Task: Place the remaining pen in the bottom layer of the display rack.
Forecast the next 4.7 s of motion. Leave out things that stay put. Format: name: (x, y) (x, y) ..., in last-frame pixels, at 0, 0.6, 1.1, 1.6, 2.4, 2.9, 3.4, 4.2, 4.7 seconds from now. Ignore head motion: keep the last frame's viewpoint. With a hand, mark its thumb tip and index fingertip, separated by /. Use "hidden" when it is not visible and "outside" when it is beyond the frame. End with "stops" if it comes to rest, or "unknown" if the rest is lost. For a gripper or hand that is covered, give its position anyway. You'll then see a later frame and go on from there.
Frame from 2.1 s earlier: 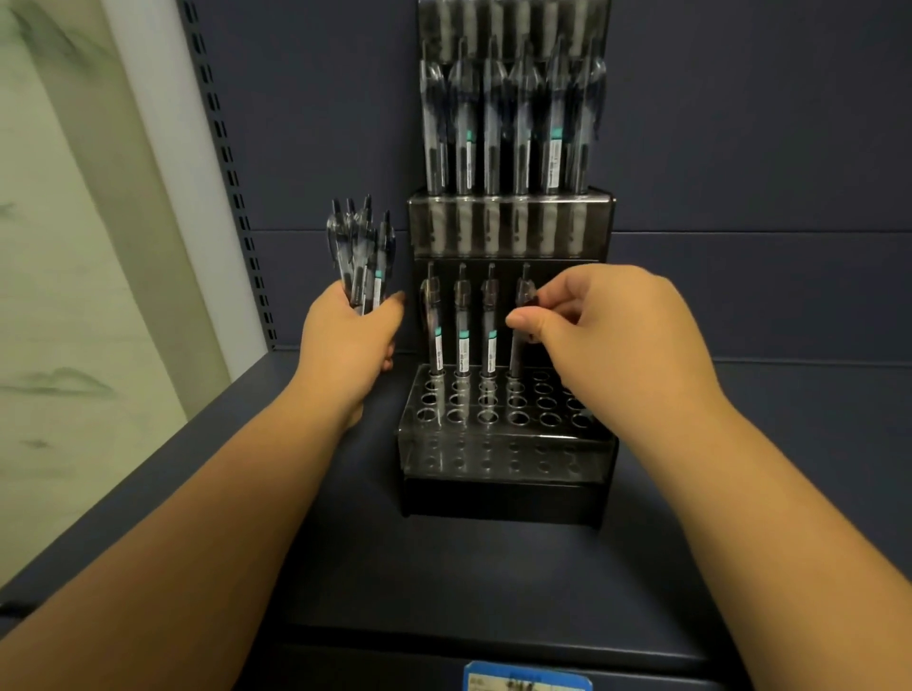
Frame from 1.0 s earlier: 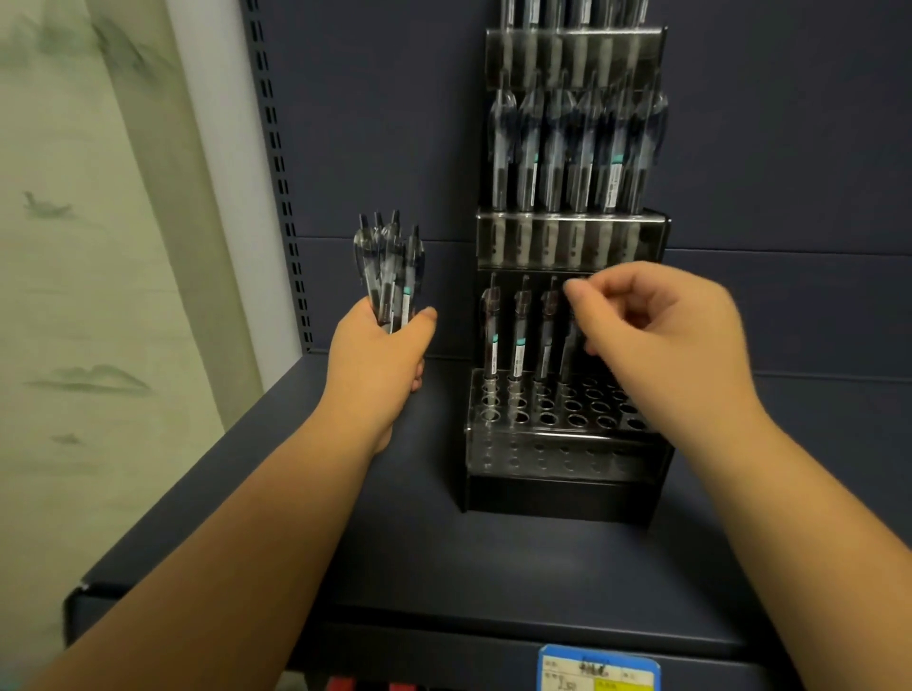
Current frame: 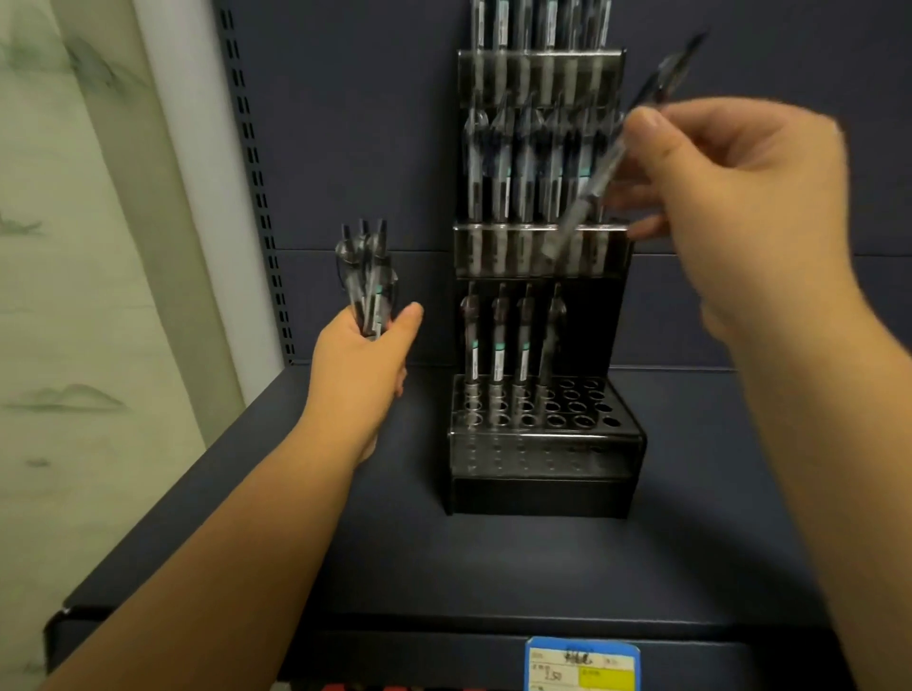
bunch of black gel pens: (368, 285) (375, 295) (380, 298) (384, 298) (390, 287) (385, 277) (390, 288) stops
black gel pen: (620, 154) (592, 303) (582, 324) (574, 338) hidden hidden (572, 342) stops
black gel pen: hidden hidden hidden hidden hidden (424, 262) (636, 185) (623, 300) (610, 315)
left hand: (411, 305)/(380, 334) (414, 317)/(386, 340) (417, 321)/(392, 340) (421, 323)/(397, 341) (428, 332)/(428, 318) (433, 311)/(435, 297) (416, 309)/(409, 328) (411, 317)/(412, 332) (416, 318)/(417, 334)
right hand: (639, 112)/(624, 125) (591, 286)/(590, 289) (577, 317)/(578, 329) (566, 334)/(572, 338) (383, 294)/(417, 295) (418, 241)/(430, 267) (633, 147)/(631, 180) (608, 276)/(621, 290) (593, 300)/(615, 314)

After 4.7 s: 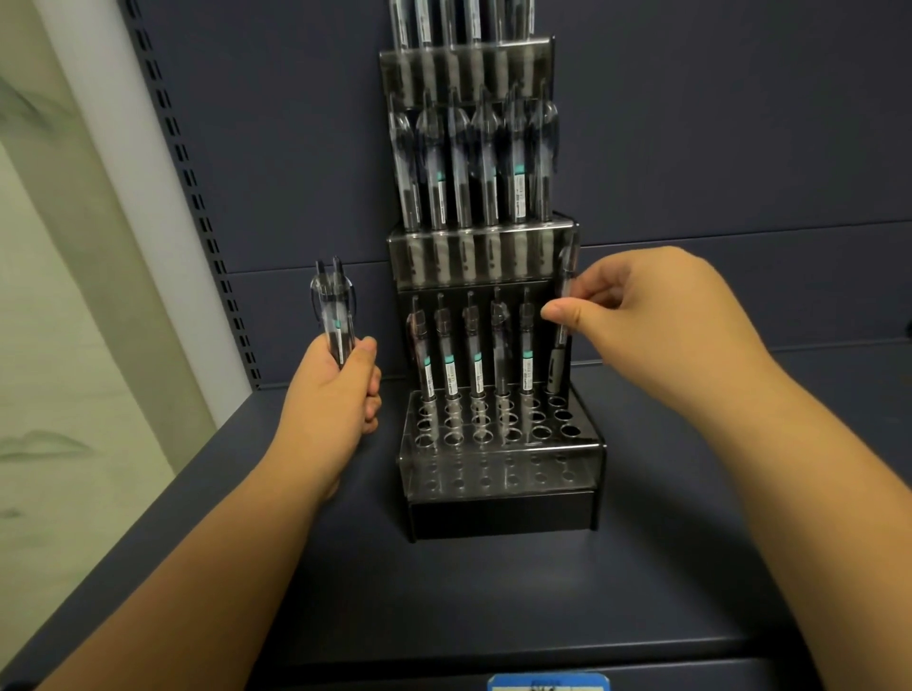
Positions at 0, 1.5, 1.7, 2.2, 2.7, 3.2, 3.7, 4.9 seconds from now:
bunch of black gel pens: (335, 313) (346, 310) (332, 304) (327, 330) (326, 331) (325, 334) (331, 329) hidden
black gel pen: (561, 316) hidden hidden hidden hidden hidden hidden (476, 358)
black gel pen: hidden hidden hidden (397, 265) (416, 347) (414, 354) stops
left hand: (366, 336)/(368, 352) (378, 329)/(375, 344) (363, 324)/(371, 333) (366, 355)/(355, 378) (366, 356)/(346, 377) (364, 359)/(346, 379) (363, 354)/(361, 374) (343, 347)/(361, 363)
right hand: (542, 302)/(566, 315) (386, 323)/(400, 318) (331, 309)/(360, 287) (394, 217)/(422, 245) (399, 304)/(433, 325) (392, 354)/(437, 377) (389, 347)/(445, 326) (427, 204)/(440, 229)

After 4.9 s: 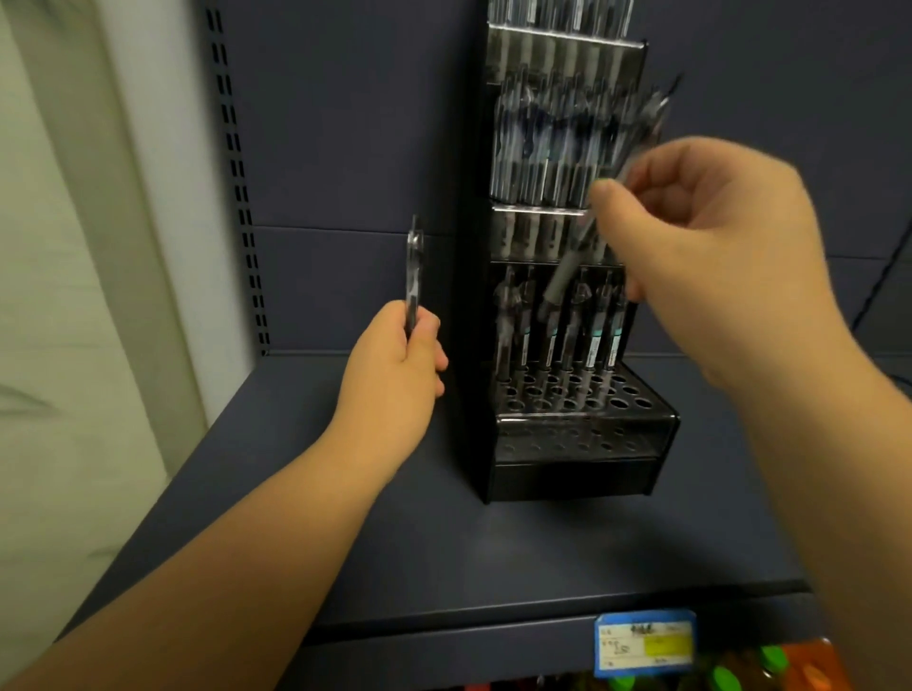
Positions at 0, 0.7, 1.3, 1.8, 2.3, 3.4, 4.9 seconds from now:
black gel pen: (610, 197) (546, 317) (532, 328) hidden hidden (530, 330) (530, 330)
black gel pen: (413, 281) (418, 291) (419, 292) (424, 286) (451, 265) (580, 308) (570, 331)
left hand: (425, 311)/(441, 328) (429, 321)/(445, 336) (428, 324)/(446, 338) (437, 317)/(453, 333) (456, 314)/(473, 329) (423, 365)/(425, 345) (425, 204)/(428, 185)
right hand: (598, 174)/(605, 199) (537, 291)/(550, 301) (513, 340)/(532, 349) (511, 273)/(529, 295) (434, 269)/(448, 307) (568, 292)/(589, 328) (812, 317)/(829, 291)

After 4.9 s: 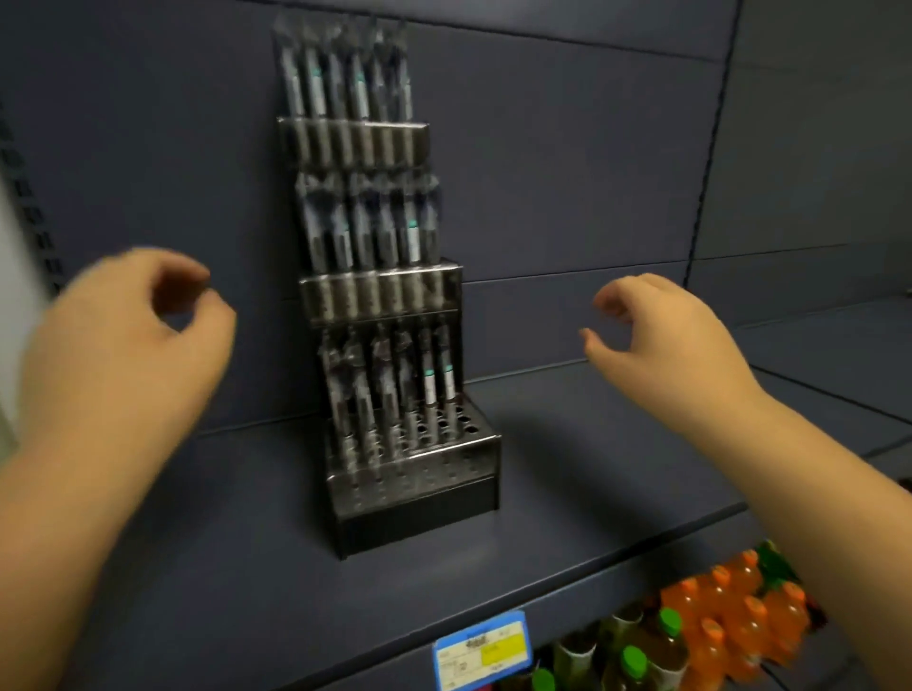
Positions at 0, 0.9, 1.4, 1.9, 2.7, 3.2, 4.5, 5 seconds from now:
left hand: (212, 295)/(217, 275) outside/(908, 335) outside outside outside outside outside outside
right hand: (585, 330)/(597, 307) outside outside outside outside outside outside outside

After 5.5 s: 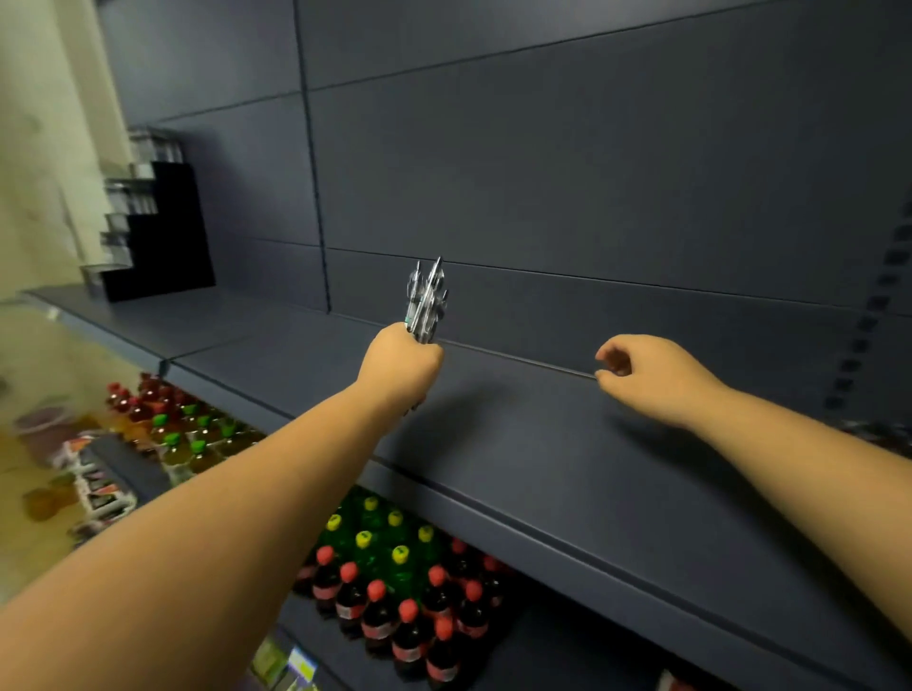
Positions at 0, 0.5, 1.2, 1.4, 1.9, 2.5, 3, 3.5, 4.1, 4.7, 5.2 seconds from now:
bunch of black gel pens: (425, 303) (94, 316) outside outside outside (29, 249) (84, 244) (138, 236) (146, 247) stops
black gel pen: hidden hidden hidden hidden hidden hidden (59, 228) (90, 212) (109, 242) (112, 245) (118, 251)
left hand: (428, 357)/(424, 355) (95, 363)/(79, 365) (0, 327)/outside outside outside (21, 264)/(9, 264) (71, 254)/(63, 254) (129, 243)/(125, 247) (135, 251)/(137, 256) stops
right hand: (599, 375)/(595, 364) (285, 339)/(300, 319) (118, 296)/(128, 283) (89, 298)/(99, 287) (39, 268)/(46, 264) (4, 225)/(11, 236) (60, 209)/(63, 225) (77, 191)/(86, 201) (99, 223)/(110, 233) (104, 235)/(112, 232) (106, 243)/(119, 238)

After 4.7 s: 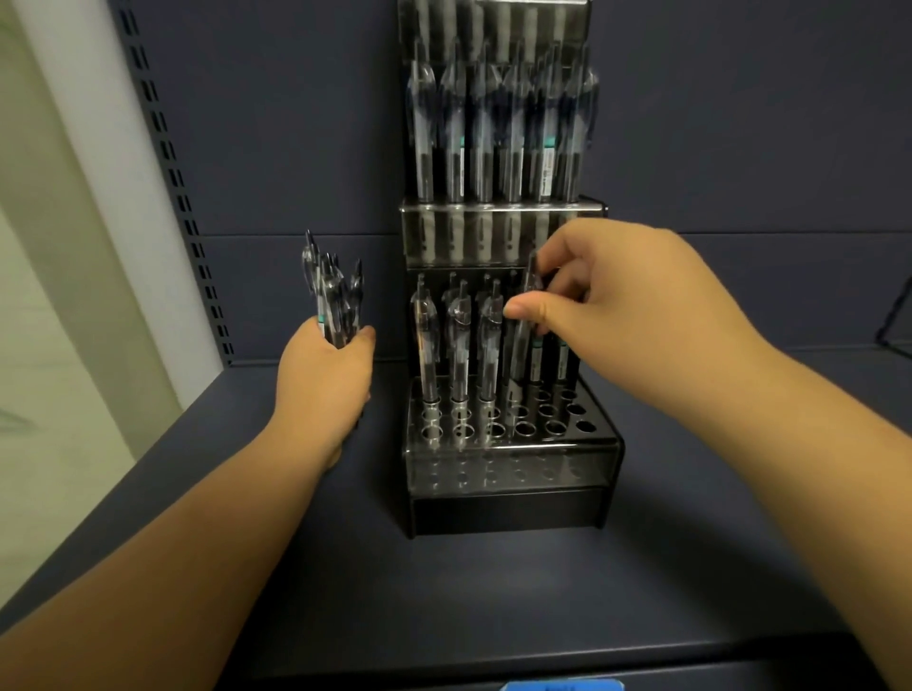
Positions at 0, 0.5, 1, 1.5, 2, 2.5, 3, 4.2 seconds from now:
bunch of black gel pens: (335, 298) (336, 294) (329, 301) (321, 287) (298, 274) (315, 300) (318, 303) (341, 312)
black gel pen: hidden hidden hidden (347, 288) (316, 278) (449, 66) (632, 252) (545, 339)
left hand: (363, 321)/(357, 335) (366, 320)/(363, 331) (360, 322)/(351, 340) (350, 330)/(347, 323) (347, 318)/(340, 318) (353, 322)/(339, 350) (362, 327)/(355, 343) (383, 337)/(384, 345)
right hand: (502, 293)/(532, 275) (499, 323)/(521, 291) (388, 334)/(411, 302) (289, 294)/(321, 318) (299, 252)/(316, 273) outside (652, 178)/(658, 202) (535, 321)/(564, 302)

